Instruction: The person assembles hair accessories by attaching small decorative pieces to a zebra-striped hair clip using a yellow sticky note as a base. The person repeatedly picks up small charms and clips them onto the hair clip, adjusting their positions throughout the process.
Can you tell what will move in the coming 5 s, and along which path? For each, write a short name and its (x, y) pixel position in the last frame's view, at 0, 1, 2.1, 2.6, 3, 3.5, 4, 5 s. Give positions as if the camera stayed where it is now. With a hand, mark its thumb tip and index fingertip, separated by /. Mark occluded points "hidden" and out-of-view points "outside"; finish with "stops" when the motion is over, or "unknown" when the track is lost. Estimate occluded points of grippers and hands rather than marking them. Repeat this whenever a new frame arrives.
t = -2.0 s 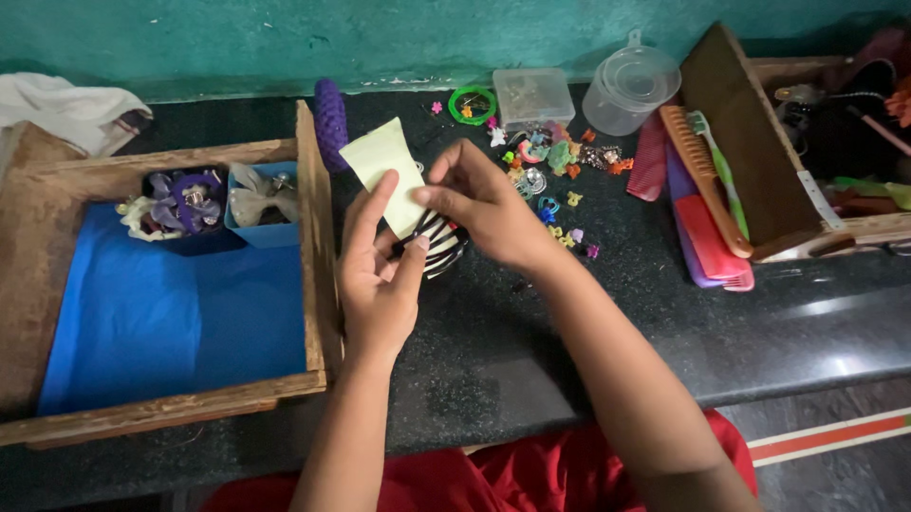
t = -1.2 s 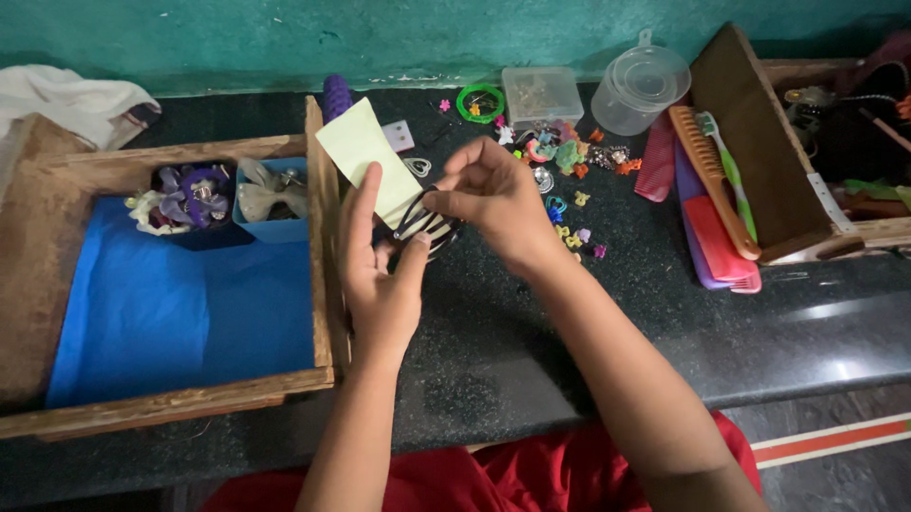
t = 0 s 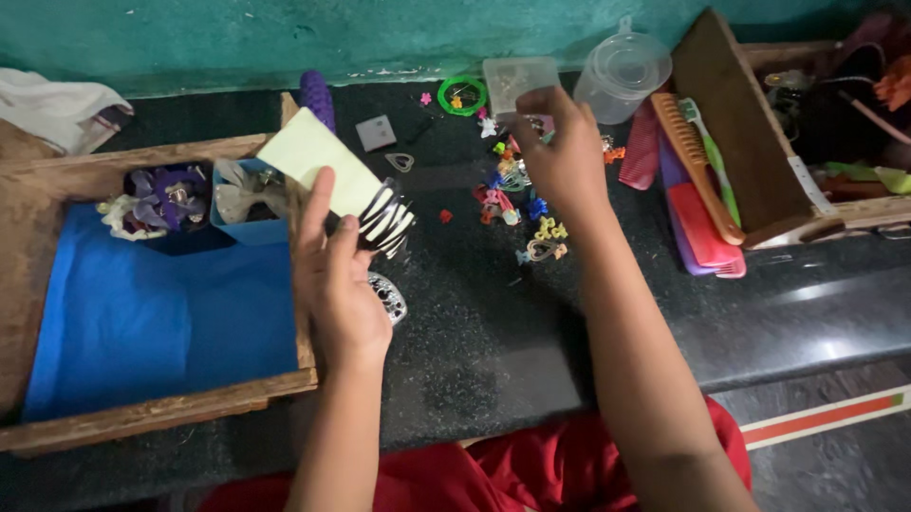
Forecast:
pale yellow paper strip with black hair clips: (339, 182) (284, 196) (362, 209) (370, 218) (370, 222) (390, 211) (458, 243) (362, 222)
black snap hair clip: hidden hidden hidden hidden hidden hidden (467, 206) (415, 173)
left hand: (353, 227)/(328, 173) (335, 244)/(253, 198) (381, 237)/(338, 179) (373, 231)/(351, 183) (365, 233)/(344, 187) (362, 225)/(364, 182) (406, 240)/(362, 192) (353, 215)/(329, 203)
right hand: (503, 120)/(522, 103) (416, 214)/(417, 188) (508, 140)/(514, 134) (462, 188)/(454, 181) (462, 183)/(462, 181) (434, 179)/(408, 183) (458, 228)/(483, 224) (427, 171)/(433, 164)

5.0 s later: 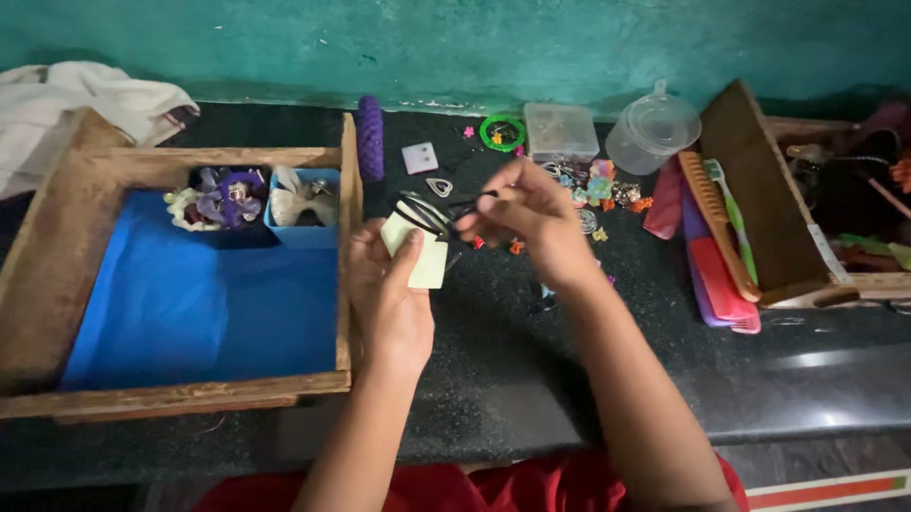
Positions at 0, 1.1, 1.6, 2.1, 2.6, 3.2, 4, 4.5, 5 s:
pale yellow paper strip with black hair clips: (419, 242) (434, 244) (437, 249) (441, 270) (437, 266) (469, 251) (458, 266) (441, 276) (479, 306)
black snap hair clip: (473, 203) (442, 220) (431, 228) (433, 233) (437, 231) hidden hidden hidden hidden
left hand: (413, 235)/(390, 222) (425, 239)/(408, 242) (412, 235)/(411, 245) (414, 239)/(409, 238) (420, 237)/(414, 236) (459, 255)/(450, 225) (425, 230)/(401, 182) (430, 246)/(411, 197) (468, 255)/(451, 192)
right hand: (484, 203)/(490, 198) (461, 215)/(469, 218) (459, 226)/(469, 215) (459, 227)/(482, 206) (465, 219)/(494, 203) (480, 215)/(498, 193) (498, 260)/(477, 234) (468, 302)/(452, 271) (601, 305)/(595, 297)

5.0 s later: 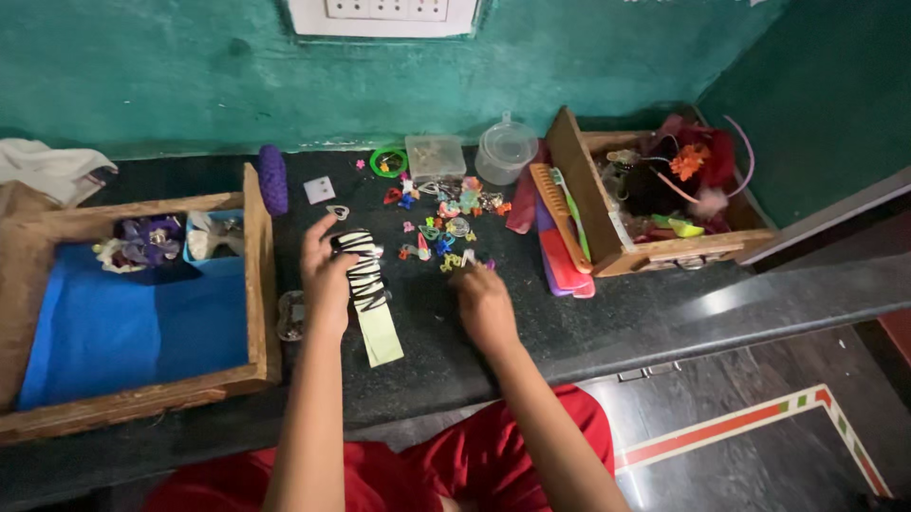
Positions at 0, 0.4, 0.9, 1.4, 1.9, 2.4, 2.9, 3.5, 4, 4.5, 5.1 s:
pale yellow paper strip with black hair clips: (370, 296) (398, 293) (418, 286) (425, 279) (398, 322) (376, 312) (391, 327) (383, 270) (379, 261) (374, 259) (367, 259)
black snap hair clip: hidden hidden hidden hidden hidden (393, 304) (393, 314) (384, 250) (378, 245) (374, 240) (363, 237)
left hand: (357, 259)/(338, 215) (355, 274)/(343, 249) (395, 321)/(381, 299) (423, 307)/(395, 288) (400, 316)/(394, 290) (369, 317)/(370, 293) (383, 332)/(391, 297) (378, 274)/(376, 233) (367, 242)/(359, 224) (363, 244)/(366, 226) (355, 248)/(357, 222)
right hand: (462, 285)/(454, 279) (480, 277)/(478, 270) (476, 287)/(489, 279) (448, 324)/(451, 325) (446, 331)/(451, 330) (421, 313)/(421, 306) (418, 313)/(416, 302) (400, 246)/(407, 234) (395, 237)/(415, 228) (428, 256)/(434, 241) (421, 249)/(422, 237)

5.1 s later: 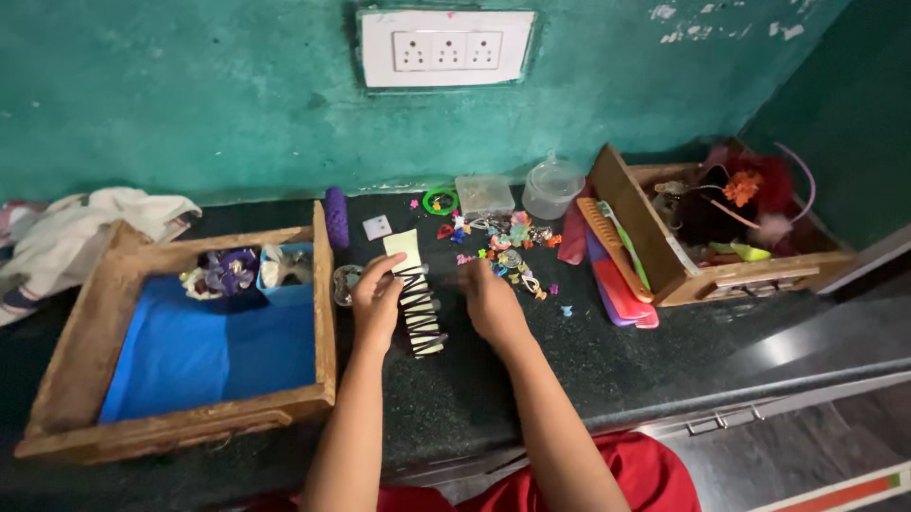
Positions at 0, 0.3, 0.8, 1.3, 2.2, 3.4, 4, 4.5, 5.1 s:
pale yellow paper strip with black hair clips: (414, 293) (410, 299) (387, 302) (391, 307) (388, 303) (408, 288) (414, 276) (412, 275) (411, 268)
black snap hair clip: (410, 272) (406, 278) (382, 282) (386, 287) (382, 283) hidden hidden hidden hidden
left hand: (402, 282)/(405, 258) (399, 288)/(403, 261) (371, 289)/(373, 263) (372, 287)/(380, 267) (366, 286)/(377, 266) (382, 278)/(379, 267) (390, 281)/(361, 258) (388, 275)/(381, 267) (395, 276)/(384, 261)
right hand: (466, 283)/(465, 271) (456, 282)/(447, 265) (458, 283)/(451, 260) (431, 236)/(431, 229) (431, 280)/(425, 276) (422, 287)/(414, 272) (408, 294)/(409, 284) (412, 306)/(408, 302) (422, 295)/(431, 292)

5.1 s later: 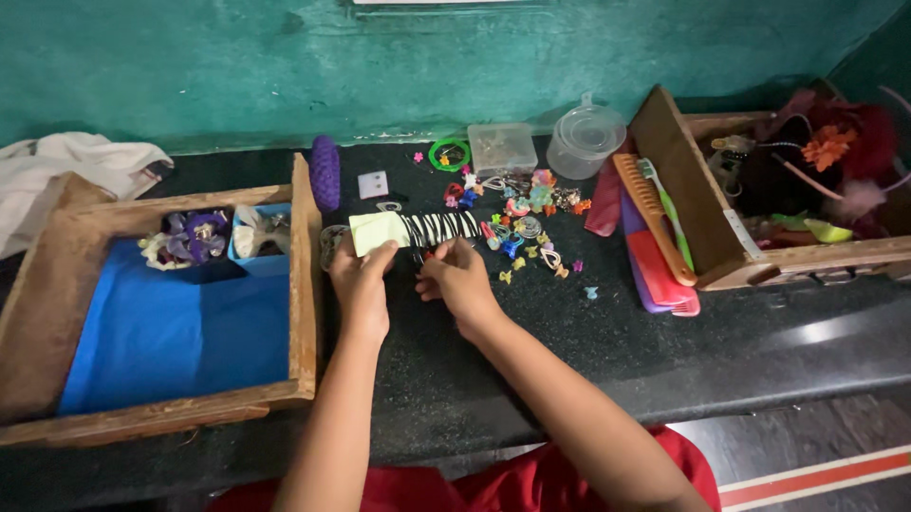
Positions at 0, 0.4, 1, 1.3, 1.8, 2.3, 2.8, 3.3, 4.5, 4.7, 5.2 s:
right hand: (426, 263)/(437, 259) (424, 258)/(449, 248) (422, 255)/(451, 244) (425, 256)/(453, 243) (423, 254)/(453, 244) (423, 254)/(455, 243) (424, 251)/(454, 244) (423, 250)/(453, 243) (425, 249)/(452, 239) (426, 250)/(453, 238) (431, 240)/(456, 233)

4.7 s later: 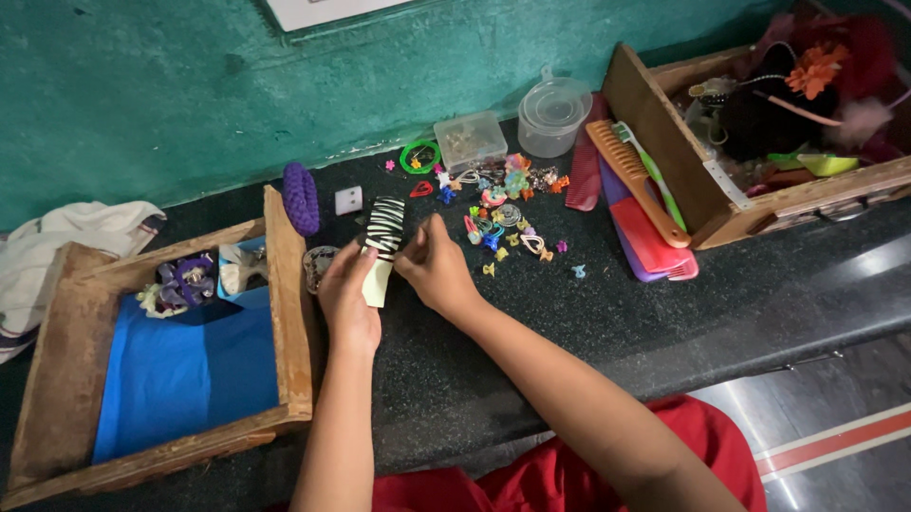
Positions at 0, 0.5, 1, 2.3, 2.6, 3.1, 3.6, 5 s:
pale yellow paper strip with black hair clips: (382, 250) (378, 250) (379, 247) (385, 254) (399, 256) (379, 256) (353, 262) (363, 257)
left hand: (369, 253)/(366, 238) (369, 257)/(363, 246) (370, 256)/(371, 249) (369, 256)/(375, 256) (385, 251)/(393, 250) (377, 247)/(374, 253) (348, 252)/(348, 262) (362, 257)/(358, 254)
right hand: (398, 259)/(422, 243) (404, 248)/(427, 236) (407, 240)/(432, 232) (409, 246)/(438, 226) (425, 246)/(452, 229) (460, 213)/(480, 184) (458, 217)/(460, 190) (479, 217)/(475, 199)

